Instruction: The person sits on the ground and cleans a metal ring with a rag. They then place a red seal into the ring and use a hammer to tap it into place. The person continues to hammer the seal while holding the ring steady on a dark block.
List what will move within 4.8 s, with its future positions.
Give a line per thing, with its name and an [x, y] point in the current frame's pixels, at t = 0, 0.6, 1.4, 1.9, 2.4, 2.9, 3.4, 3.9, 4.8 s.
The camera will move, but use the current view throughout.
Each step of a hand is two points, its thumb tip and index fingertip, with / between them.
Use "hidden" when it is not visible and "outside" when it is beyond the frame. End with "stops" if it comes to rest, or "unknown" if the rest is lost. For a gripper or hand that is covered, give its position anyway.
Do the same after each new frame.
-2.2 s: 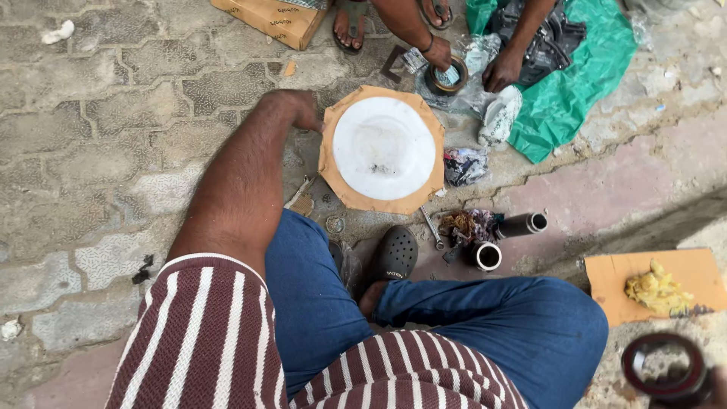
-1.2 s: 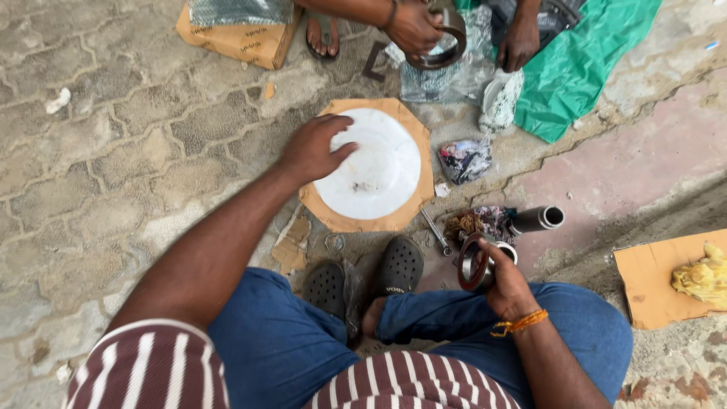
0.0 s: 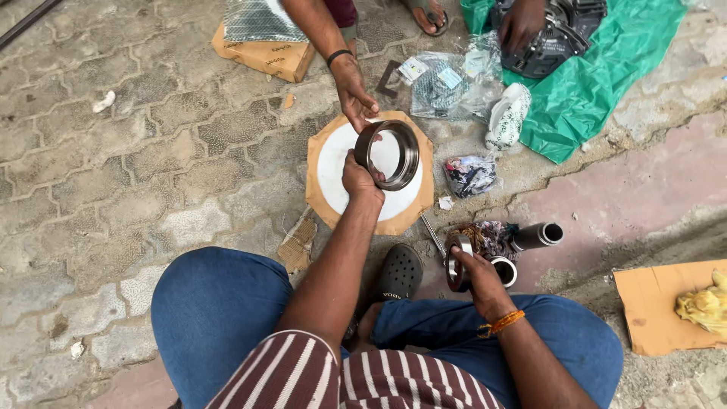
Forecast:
bearing with red seal: [458, 262] [432, 260] [424, 278] stops
steel ring: [387, 155] [378, 166] [369, 170] [362, 172] [366, 171] [370, 169] [370, 169] [379, 167] [380, 160]
multicolored thread rag: [486, 239] [486, 239] [486, 239] [489, 238] [497, 218] [529, 211] [605, 173] [429, 154] [398, 150]
left hand: [346, 145]/[364, 145] [337, 170]/[361, 173] [330, 174]/[359, 170] [326, 177]/[353, 175] [328, 174]/[357, 174] [333, 172]/[361, 173] [333, 170]/[361, 171] [340, 159]/[370, 169] [351, 156]/[372, 167]
right hand: [457, 251]/[455, 259] [431, 273]/[435, 272] [414, 293]/[417, 288] [463, 238]/[463, 225] [510, 206]/[513, 189] [561, 197]/[566, 177] [702, 172]/[683, 158] [437, 131]/[444, 118] [380, 178]/[367, 172]

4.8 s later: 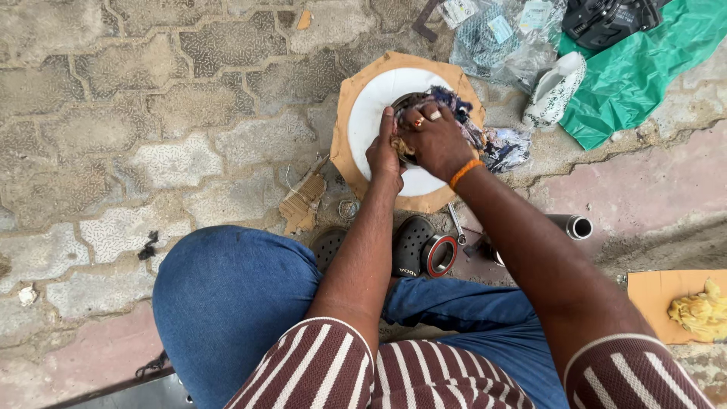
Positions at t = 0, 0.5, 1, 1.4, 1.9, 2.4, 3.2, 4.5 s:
steel ring: [413, 120] [419, 125] [426, 122] [434, 126] stops
multicolored thread rag: [441, 114] [427, 131] [422, 153] [420, 119] [432, 147] [447, 135] [424, 131] [433, 170]
left hand: [386, 111]/[399, 125] [395, 112]/[402, 129] [382, 114]/[402, 126] [393, 114]/[412, 138] [398, 113]/[412, 141] [408, 117]/[412, 138] [394, 115]/[412, 134] [401, 115]/[412, 137]
right hand: [414, 142]/[400, 133] [431, 134]/[444, 131] [413, 110]/[412, 121] [418, 106]/[413, 96] [438, 136]/[432, 133] [446, 148]/[451, 145] [417, 98]/[413, 98] [419, 157]/[424, 161]

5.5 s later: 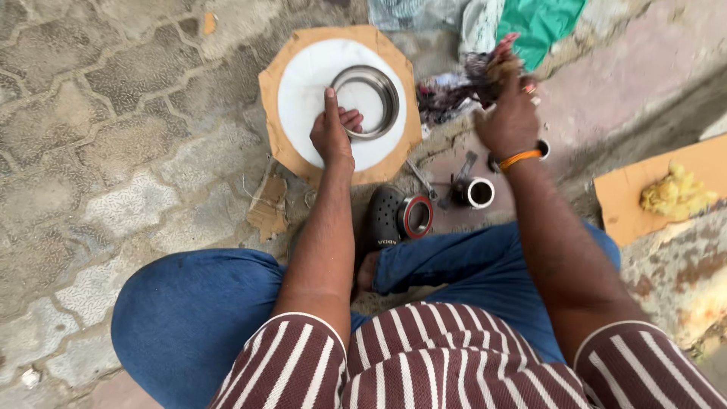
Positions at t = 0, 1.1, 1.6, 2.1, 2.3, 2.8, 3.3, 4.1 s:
bearing with red seal: [416, 216] [450, 164] [390, 98] [372, 96] [369, 96] [366, 98] [366, 101] [359, 100]
multicolored thread rag: [477, 80] [458, 108] stops
left hand: [329, 91]/[343, 110] [342, 77]/[351, 112] [340, 78]/[344, 116] [349, 72]/[348, 119] [358, 81]/[347, 119] [353, 86]/[340, 125] [351, 95]/[336, 73] outside/[302, 6]
right hand: [473, 114]/[507, 73] [474, 142]/[456, 144] [392, 136]/[389, 114] [371, 138]/[366, 116] [369, 141]/[363, 116] [366, 144]/[358, 119] [375, 143]/[373, 119] [420, 216]/[416, 186]

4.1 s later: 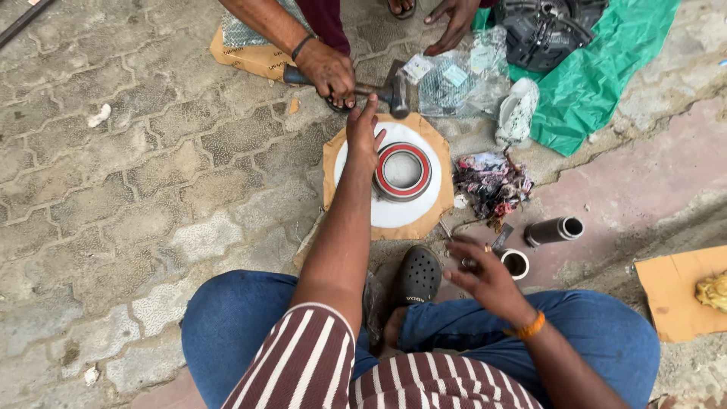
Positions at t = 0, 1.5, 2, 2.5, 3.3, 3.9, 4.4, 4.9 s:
small sledge hammer: [361, 90] [532, 163] [507, 148] [482, 195] [518, 184] [494, 203] [448, 224] [499, 226]
left hand: [374, 93]/[364, 97] [427, 197]/[385, 144] [428, 193]/[384, 146] [414, 191]/[386, 143] [408, 199]/[387, 137] [408, 194]/[390, 131] [402, 201]/[395, 133] [415, 199]/[390, 136]
right hand: [446, 274]/[445, 246] [493, 198]/[506, 182] [504, 172]/[487, 182] [484, 204]/[477, 219] [518, 206]/[500, 218] [493, 213]/[483, 230] [448, 237]/[447, 229] [499, 239]/[485, 254]

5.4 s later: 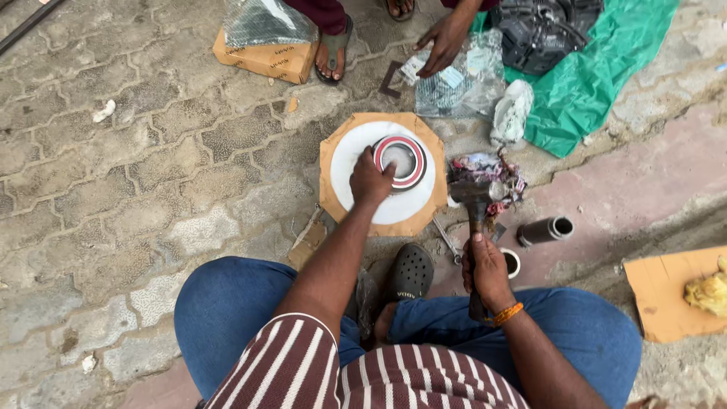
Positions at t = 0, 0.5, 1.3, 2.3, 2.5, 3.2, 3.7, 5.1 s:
small sledge hammer: [477, 225] [500, 202] [508, 152] [445, 147] [442, 186] [432, 213] [410, 188] [422, 143]
left hand: [395, 164]/[367, 141] [388, 156]/[413, 134] [389, 165]/[391, 136] [393, 155]/[394, 142] [392, 155]/[392, 140] [395, 148]/[392, 135] [362, 156]/[363, 140] [405, 176]/[377, 157]
right hand: [479, 235]/[467, 252] [500, 225]/[484, 232] [503, 172]/[487, 185] [445, 160]/[442, 175] [443, 198]/[442, 209] [432, 227]/[435, 232] [415, 194]/[423, 208] [415, 154]/[419, 170]

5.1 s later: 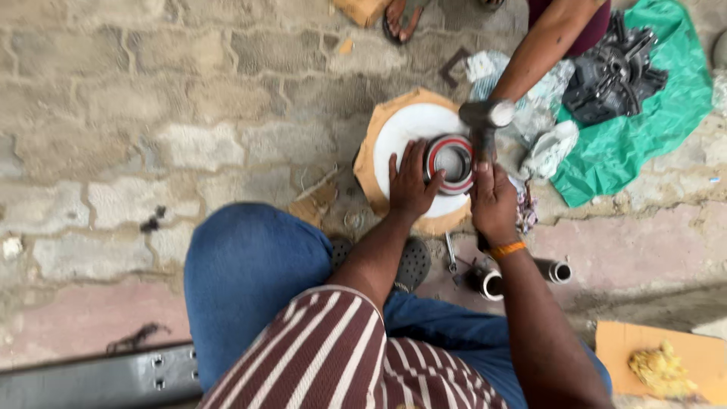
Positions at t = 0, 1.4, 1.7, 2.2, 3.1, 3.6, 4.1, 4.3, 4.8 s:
bearing with red seal: [452, 164] [449, 164] [446, 161] [433, 156] [379, 200] [387, 212] [414, 138] [418, 149] [424, 153]
steel ring: [448, 167] [442, 168] [440, 167] [430, 161] [393, 210] [400, 223] [411, 144] [415, 153] [423, 157]
small sledge hammer: [484, 150] [487, 226] [465, 232] [505, 284] [490, 272] [488, 277] [489, 278] [497, 270] [502, 212]
left hand: [442, 173]/[422, 142] [441, 147]/[430, 143] [438, 143]/[428, 139] [427, 192]/[426, 161] [407, 199]/[393, 200] [414, 217]/[401, 217] [420, 178]/[415, 160] [423, 187]/[420, 146] [415, 195]/[419, 121]
right hand: [474, 159]/[466, 175] [475, 235]/[472, 230] [469, 251]/[460, 262] [519, 264]/[506, 282] [497, 254]/[488, 270] [497, 257]/[488, 275] [492, 260]/[485, 275] [492, 265]/[482, 278] [490, 224]/[472, 229]

